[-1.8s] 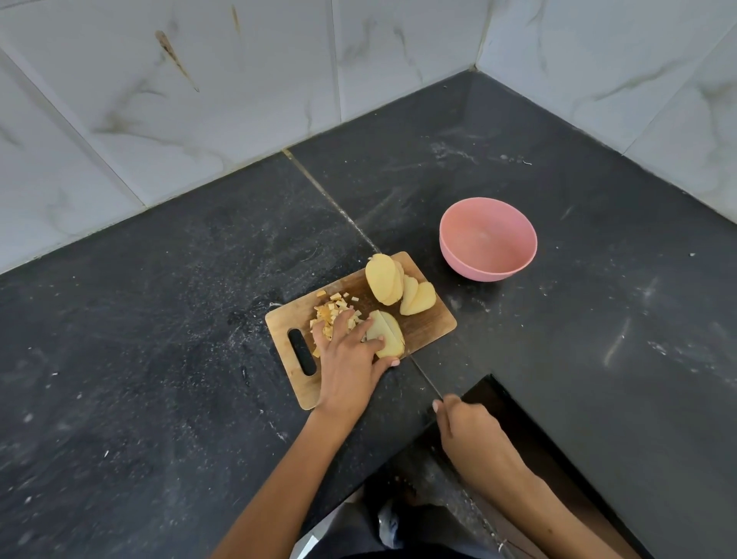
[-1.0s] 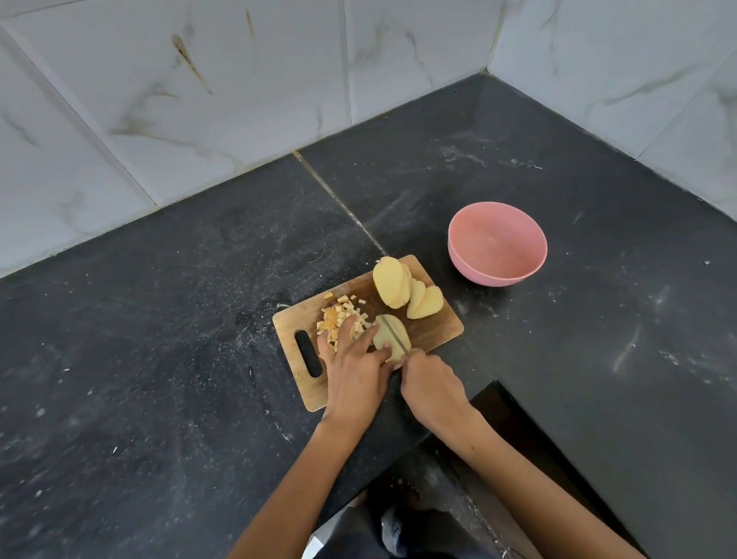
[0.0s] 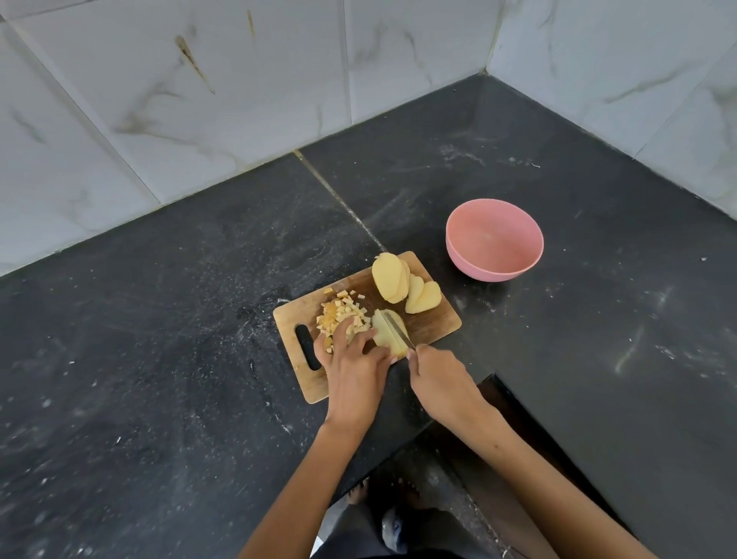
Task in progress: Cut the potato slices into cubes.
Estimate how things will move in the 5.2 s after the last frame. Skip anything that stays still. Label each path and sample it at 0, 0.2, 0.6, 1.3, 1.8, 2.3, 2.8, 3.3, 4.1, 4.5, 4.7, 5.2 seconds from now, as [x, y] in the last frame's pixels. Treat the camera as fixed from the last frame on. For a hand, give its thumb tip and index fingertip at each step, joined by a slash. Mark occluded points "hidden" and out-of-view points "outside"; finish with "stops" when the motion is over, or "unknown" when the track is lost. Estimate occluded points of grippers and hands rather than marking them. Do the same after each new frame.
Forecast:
small knife with yellow handle: [407, 340] [395, 336] [408, 363] [402, 347] [395, 354] [414, 383] [420, 386] [467, 359] [442, 351] [425, 340] [421, 338] [422, 349]
left hand: [388, 360]/[385, 360] [384, 359]/[386, 360] [385, 361]/[386, 360] [382, 360]/[380, 362] [381, 360]/[382, 360] [381, 362]/[381, 360] [380, 361]/[381, 359] [386, 346]/[420, 322] [407, 334]/[405, 320] [400, 329]/[391, 306] [393, 366]/[394, 334] [398, 361]/[396, 334]
right hand: [406, 348]/[409, 365] [395, 347]/[398, 352] [410, 374]/[415, 380] [402, 356]/[406, 371] [399, 364]/[404, 366] [418, 392]/[424, 398] [425, 396]/[431, 406] [469, 372]/[476, 403] [443, 362]/[444, 386] [424, 348]/[427, 367] [420, 345]/[423, 359] [422, 356]/[429, 366]

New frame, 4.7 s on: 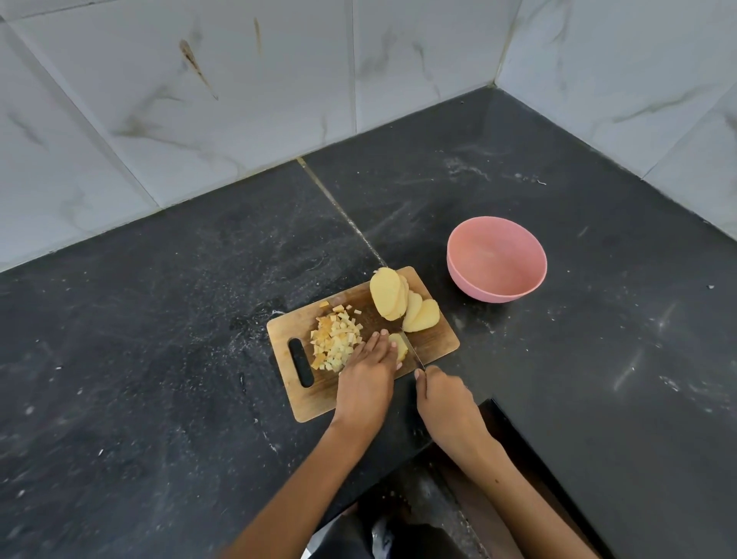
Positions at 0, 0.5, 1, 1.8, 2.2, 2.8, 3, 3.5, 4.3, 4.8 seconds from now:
small knife with yellow handle: [417, 358] [418, 369] [429, 376] [423, 393] [409, 367] [409, 376] [417, 394] [400, 365] [417, 392] [388, 359]
left hand: [387, 385]/[390, 352] [392, 380]/[391, 352] [391, 369]/[391, 349] [394, 369]/[392, 354] [388, 378]/[386, 361] [387, 376]/[387, 359] [386, 370]/[385, 358] [378, 377]/[376, 366] [376, 368]/[374, 364] [376, 370]/[374, 370]
right hand: [415, 366]/[418, 380] [417, 377]/[424, 388] [429, 390]/[432, 412] [425, 410]/[432, 423] [407, 377]/[412, 395] [410, 388]/[417, 395] [420, 413]/[428, 425] [399, 378]/[406, 391] [416, 406]/[421, 425] [388, 369]/[395, 381]

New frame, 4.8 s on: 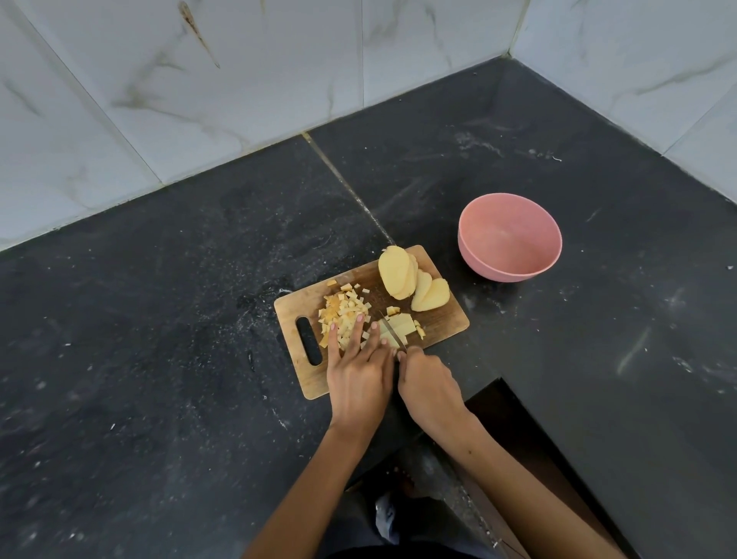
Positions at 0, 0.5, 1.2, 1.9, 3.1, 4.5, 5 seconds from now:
small knife with yellow handle: [397, 339] [421, 378] [392, 344] [418, 388] [409, 388] [399, 384] [439, 334]
left hand: [386, 349]/[383, 349] [387, 348]/[383, 350] [382, 348]/[384, 352] [382, 347]/[385, 350] [375, 345]/[376, 351] [369, 343]/[368, 351] [371, 347]/[369, 339]
right hand: [398, 349]/[404, 360] [427, 393]/[434, 409] [395, 356]/[400, 358] [419, 403]/[427, 418] [411, 406]/[419, 417] [400, 400]/[407, 408] [428, 367]/[446, 373]

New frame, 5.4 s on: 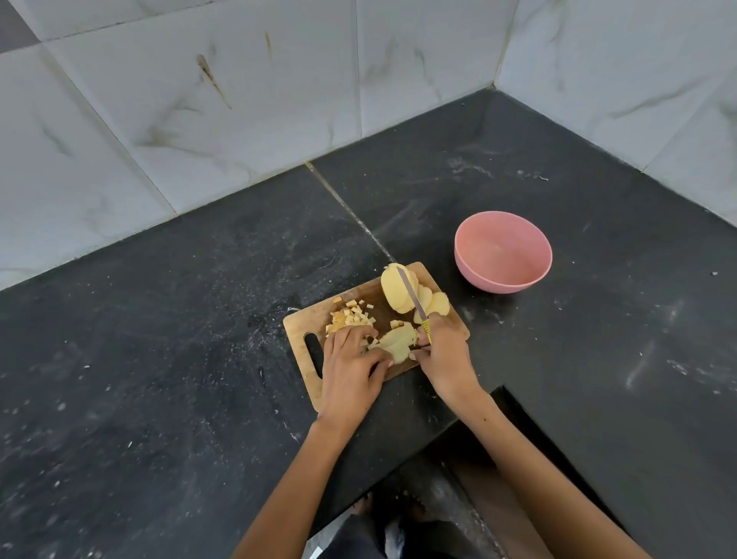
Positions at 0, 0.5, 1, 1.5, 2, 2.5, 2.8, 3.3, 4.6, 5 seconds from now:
small knife with yellow handle: [418, 305] [420, 296] [396, 285] [385, 291] [447, 287] [444, 287] [443, 288] [445, 284] [451, 310] [446, 314]
pale oval potato slice: [396, 343] [385, 342] [376, 346] [371, 346] hidden hidden hidden hidden hidden hidden
yellow oval potato slice: [395, 285] [395, 285] [395, 285] [395, 285] [395, 285] [394, 274] [392, 280] [403, 325] [412, 337] [410, 340]
left hand: [390, 361]/[387, 359] [368, 347]/[369, 340] [358, 348]/[366, 333] [357, 341]/[364, 324] [390, 310]/[386, 300] [396, 272]/[386, 278] [391, 286]/[390, 281] [396, 328]/[384, 330] [424, 349]/[414, 318] [419, 354]/[414, 333]
right hand: [415, 349]/[419, 326] [411, 333]/[415, 314] [380, 324]/[386, 305] [374, 328]/[381, 307] [427, 319]/[432, 311] [428, 312]/[434, 304] [428, 314]/[434, 307] [432, 309]/[438, 307] [433, 341]/[437, 327] [443, 330]/[444, 340]

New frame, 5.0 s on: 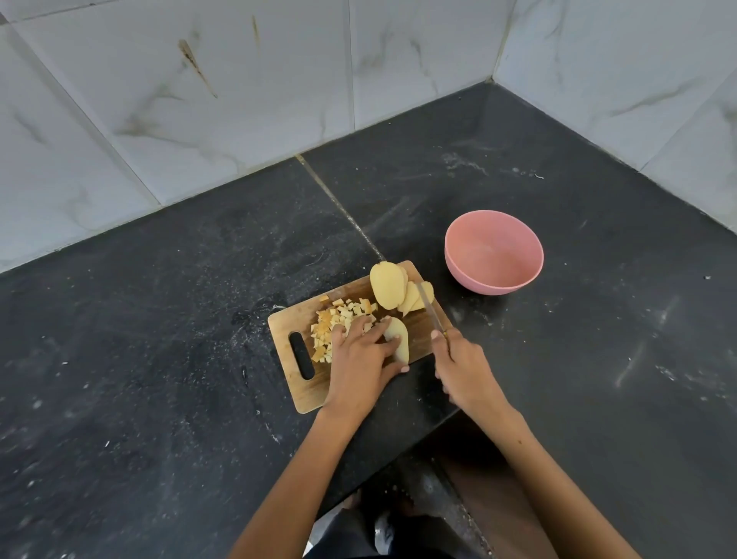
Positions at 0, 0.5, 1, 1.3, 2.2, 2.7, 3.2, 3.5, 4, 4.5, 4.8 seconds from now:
small knife with yellow handle: [433, 316] [414, 337] [420, 361] [437, 373] [427, 385] [411, 345] [403, 349] [424, 387] [443, 374] [453, 364] [448, 351]
yellow oval potato slice: [397, 340] [397, 339] [398, 341] [398, 341] [397, 341] [396, 342] [397, 341] [397, 340] [400, 345] [408, 349] [418, 335]
left hand: [405, 356]/[401, 334] [408, 357]/[400, 328] [400, 345]/[397, 322] [401, 346]/[397, 324] [401, 345]/[394, 330] [392, 365]/[388, 355] [391, 358]/[387, 348] [400, 349]/[394, 335] [397, 348]/[409, 330] [398, 351]/[398, 348] [418, 334]/[413, 335]
right hand: [429, 333]/[431, 342] [415, 351]/[420, 359] [421, 375]/[430, 383] [438, 385]/[450, 412] [430, 398]/[439, 411] [412, 357]/[416, 377] [412, 367]/[414, 370] [429, 401]/[437, 415] [445, 386]/[454, 418] [454, 377]/[460, 406] [447, 362]/[451, 390]

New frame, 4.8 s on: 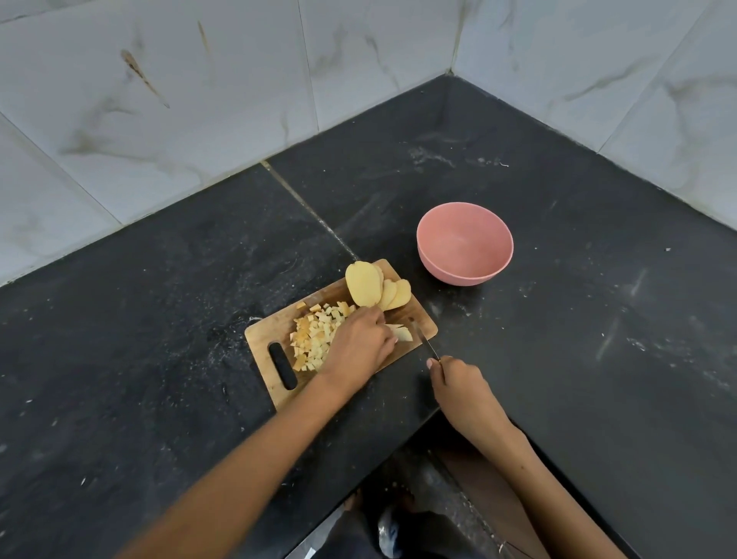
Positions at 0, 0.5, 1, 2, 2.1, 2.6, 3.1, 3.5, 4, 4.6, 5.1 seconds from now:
small knife with yellow handle: [428, 346] [410, 342] [421, 371] [406, 357] [400, 351] [410, 376] [387, 350] [399, 370] [395, 353] [386, 364] [402, 381]
yellow oval potato slice: [398, 333] [396, 332] [399, 333] [389, 336] [390, 336] [392, 335] [389, 336] [388, 335] [386, 339] stops
left hand: [398, 332]/[394, 333] [392, 338]/[394, 334] [393, 336]/[394, 330] [377, 348]/[379, 341] [377, 352]/[381, 348] [381, 354]/[381, 353] [372, 355]/[377, 355] [371, 348]/[375, 340] [367, 359]/[368, 353] [369, 353]/[371, 356] [366, 356]/[366, 344]
right hand: [428, 356]/[435, 384] [409, 350]/[417, 363] [422, 386]/[430, 404] [408, 369]/[413, 389] [399, 361]/[406, 378] [412, 393]/[420, 409] [387, 362]/[393, 376] [401, 385]/[408, 396] [394, 367]/[400, 383] [387, 373]/[395, 380] [398, 398]/[407, 415]

